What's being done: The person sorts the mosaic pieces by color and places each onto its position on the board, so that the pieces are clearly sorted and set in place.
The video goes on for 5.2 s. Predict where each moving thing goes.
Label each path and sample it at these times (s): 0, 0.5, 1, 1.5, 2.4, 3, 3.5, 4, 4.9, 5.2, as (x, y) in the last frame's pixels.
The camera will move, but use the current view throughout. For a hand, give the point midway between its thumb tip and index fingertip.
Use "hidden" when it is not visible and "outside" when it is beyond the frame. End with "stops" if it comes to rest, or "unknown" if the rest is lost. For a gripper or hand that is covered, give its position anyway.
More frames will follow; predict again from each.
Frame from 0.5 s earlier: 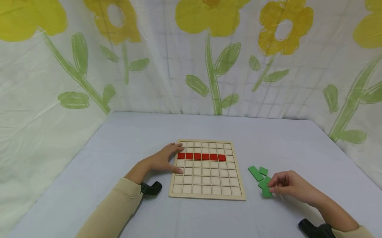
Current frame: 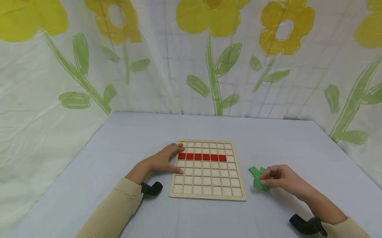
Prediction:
green square mosaic tile: (258, 183) (245, 177) (235, 173) (227, 169) (203, 165) (187, 158) (182, 157) (181, 160) stops
right hand: (258, 181) (245, 175) (235, 171) (227, 167) (203, 162) (188, 156) (182, 155) (180, 157) (180, 161) (180, 161)

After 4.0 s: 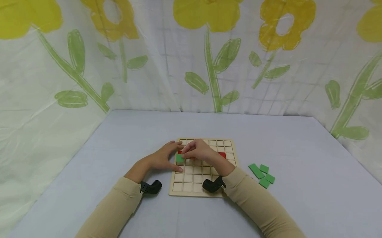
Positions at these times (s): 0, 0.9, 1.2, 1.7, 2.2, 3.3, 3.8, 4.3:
right hand: (179, 156) (179, 159) (179, 159) (179, 160) (179, 161) (190, 165) (201, 169) (211, 173)

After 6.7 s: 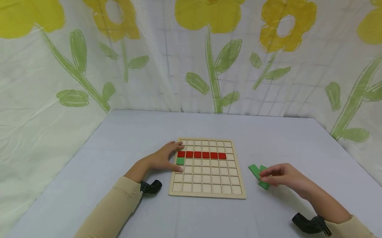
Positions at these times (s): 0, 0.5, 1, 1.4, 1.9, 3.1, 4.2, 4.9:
green square mosaic tile: (270, 180) (270, 180) (270, 180) (270, 180) (269, 179) (270, 177) (250, 173) (231, 170)
right hand: (259, 177) (265, 176) (270, 174) (270, 175) (268, 178) (267, 174) (248, 170) (230, 167)

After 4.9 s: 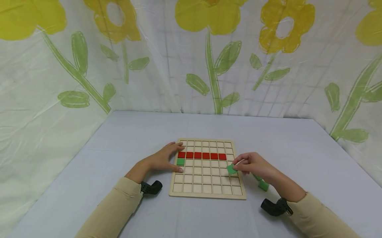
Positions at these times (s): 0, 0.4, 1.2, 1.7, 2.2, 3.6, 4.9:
green square mosaic tile: (232, 170) (224, 168) (211, 160) (201, 154) (192, 152) (188, 162) (189, 162)
right hand: (230, 167) (222, 165) (209, 157) (199, 151) (191, 148) (187, 159) (190, 162)

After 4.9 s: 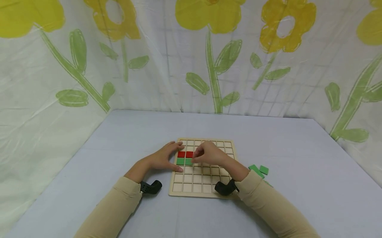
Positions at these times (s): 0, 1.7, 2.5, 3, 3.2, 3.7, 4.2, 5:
right hand: (190, 162) (241, 172) (259, 185) (263, 184) (264, 185) (261, 186) (261, 187) (261, 182)

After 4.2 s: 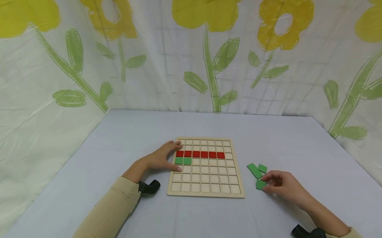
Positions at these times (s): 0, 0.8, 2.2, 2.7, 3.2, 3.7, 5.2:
green square mosaic tile: (261, 185) (263, 185) (241, 173) (229, 166) (219, 162) (212, 157) (195, 160)
right hand: (259, 186) (259, 181) (239, 170) (229, 164) (219, 160) (210, 155) (194, 158)

